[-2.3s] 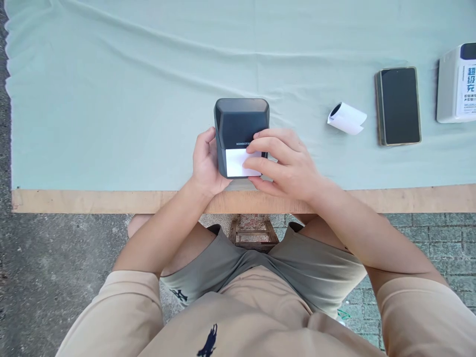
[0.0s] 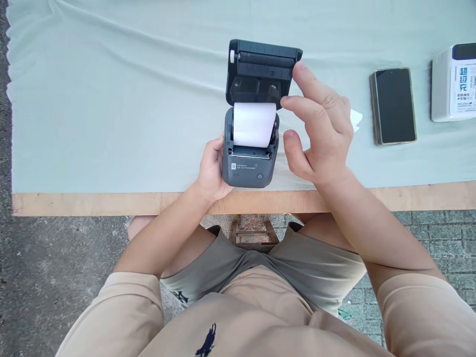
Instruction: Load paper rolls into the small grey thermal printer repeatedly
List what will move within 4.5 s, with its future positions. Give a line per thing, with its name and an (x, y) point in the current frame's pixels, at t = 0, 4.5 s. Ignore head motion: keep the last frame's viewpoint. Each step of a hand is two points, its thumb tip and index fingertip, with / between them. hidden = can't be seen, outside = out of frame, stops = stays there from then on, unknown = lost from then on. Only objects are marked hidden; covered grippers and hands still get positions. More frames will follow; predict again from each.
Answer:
thin white paper roll with black core: (356, 120) (309, 124)
right hand: (288, 132)/(272, 108) (298, 136)/(309, 119)

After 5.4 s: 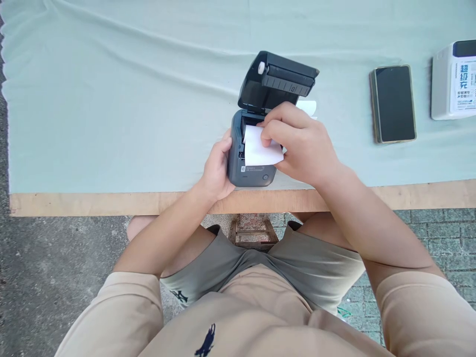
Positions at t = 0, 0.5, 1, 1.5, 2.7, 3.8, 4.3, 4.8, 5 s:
small grey thermal printer: (254, 139) (250, 137) (242, 131) (245, 131) (257, 141) (253, 142) (253, 142) (249, 134) (250, 135)
thin white paper roll with black core: (261, 144) (253, 144) (243, 142) (245, 144) (257, 158) (258, 168) (259, 166) (252, 158) (253, 159)
left hand: (233, 130)/(245, 137) (226, 129)/(244, 133) (218, 125)/(243, 130) (218, 122)/(237, 134) (256, 163)/(252, 136) (241, 139)/(251, 129) (241, 138)/(251, 130) (221, 118)/(254, 125) (221, 119)/(252, 120)
right hand: (276, 140)/(267, 147) (263, 146)/(254, 152) (242, 180)/(241, 162) (249, 167)/(243, 166) (279, 133)/(256, 129) (262, 144)/(258, 97) (261, 145)/(256, 97) (261, 146)/(261, 93) (260, 152)/(261, 93)

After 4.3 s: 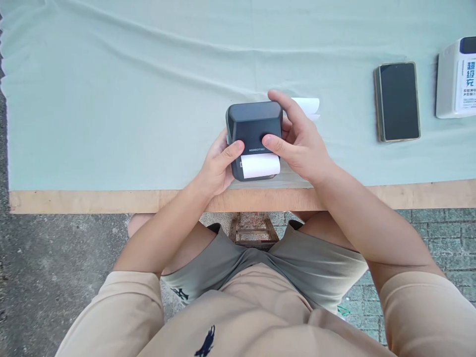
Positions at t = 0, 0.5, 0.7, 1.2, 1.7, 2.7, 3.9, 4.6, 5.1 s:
small grey thermal printer: (254, 140) (251, 131) (251, 132) (251, 132) (252, 132) (248, 133) (259, 139) (274, 139) (275, 138)
thin white paper roll with black core: (260, 165) (254, 156) (254, 157) (256, 160) (256, 157) (251, 162) (257, 168) (275, 159) (274, 157)
left hand: (243, 135)/(252, 127) (223, 115)/(255, 123) (222, 116)/(254, 118) (253, 157)/(243, 124) (228, 124)/(250, 122) (218, 117)/(246, 131) (230, 128)/(253, 130) (243, 137)/(262, 140) (245, 136)/(261, 143)
right hand: (263, 143)/(258, 93) (263, 144)/(263, 90) (262, 150)/(263, 89) (258, 159)/(266, 87) (257, 157)/(264, 89) (254, 164)/(266, 83) (263, 166)/(259, 90) (356, 104)/(325, 78) (348, 78)/(312, 66)

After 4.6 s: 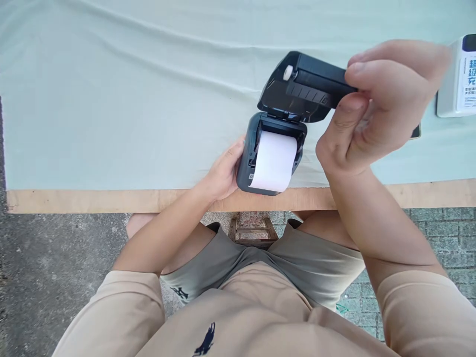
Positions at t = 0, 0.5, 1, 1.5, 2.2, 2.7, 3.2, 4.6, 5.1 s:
small grey thermal printer: (274, 139) (275, 138) (274, 138) (273, 135) (270, 137) (270, 135) (261, 131) stops
thin white paper roll with black core: (274, 159) (274, 156) (272, 157) (271, 154) (270, 154) (275, 146) (364, 93) hidden hidden
left hand: (243, 136)/(261, 139) (244, 135)/(261, 142) (241, 135)/(257, 145) (239, 132)/(257, 136) (241, 132)/(258, 136) (241, 131)/(259, 135) (232, 125)/(256, 132) (232, 126)/(257, 128) (231, 124)/(256, 127)
right hand: (358, 103)/(327, 76) (349, 76)/(313, 63) (349, 81)/(312, 67) (297, 100)/(287, 75) (281, 145)/(281, 149) (286, 143)/(285, 146) (370, 101)/(357, 88) (307, 115)/(297, 97) (347, 91)/(351, 72)

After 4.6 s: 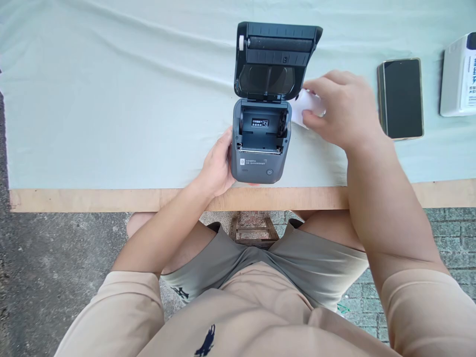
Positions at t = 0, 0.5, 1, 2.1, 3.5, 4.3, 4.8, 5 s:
small grey thermal printer: (261, 129) (261, 129) (265, 131) (264, 131) (255, 124) (262, 136) stops
thicker white paper roll: (306, 107) (373, 87) (267, 142) (267, 139) (256, 138) (262, 157) (262, 166) (262, 166)
left hand: (233, 125)/(258, 127) (232, 123)/(257, 126) (235, 125)/(255, 129) (235, 126)/(255, 129) (257, 157)/(244, 132) (261, 161)/(252, 133) (249, 136)/(252, 129) (249, 134)/(252, 129)
right hand: (308, 114)/(298, 95) (352, 87)/(354, 69) (273, 134)/(281, 141) (271, 146)/(263, 156) (264, 161)/(261, 161) (281, 135)/(276, 129) (267, 145)/(267, 101) (268, 147)/(267, 100)

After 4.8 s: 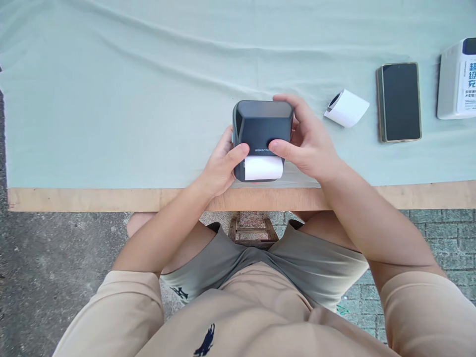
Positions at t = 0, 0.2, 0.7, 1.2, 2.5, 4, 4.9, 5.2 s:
small grey thermal printer: (262, 139) (262, 140) (263, 137) (258, 134) (260, 136) (271, 132) stops
thicker white paper roll: (263, 167) (263, 167) (267, 165) (264, 159) (261, 165) (272, 146) (269, 144) (271, 147)
left hand: (251, 137)/(253, 130) (251, 135)/(253, 130) (246, 132)/(255, 126) (233, 123)/(251, 122) (230, 123)/(248, 128) (243, 125)/(259, 136) (243, 123)/(256, 136) (245, 123)/(255, 140)
right hand: (268, 146)/(268, 102) (269, 148)/(269, 101) (273, 140)/(271, 95) (284, 137)/(268, 95) (280, 150)/(268, 95) (349, 78)/(343, 97) (273, 137)/(268, 137) (278, 141)/(277, 144)

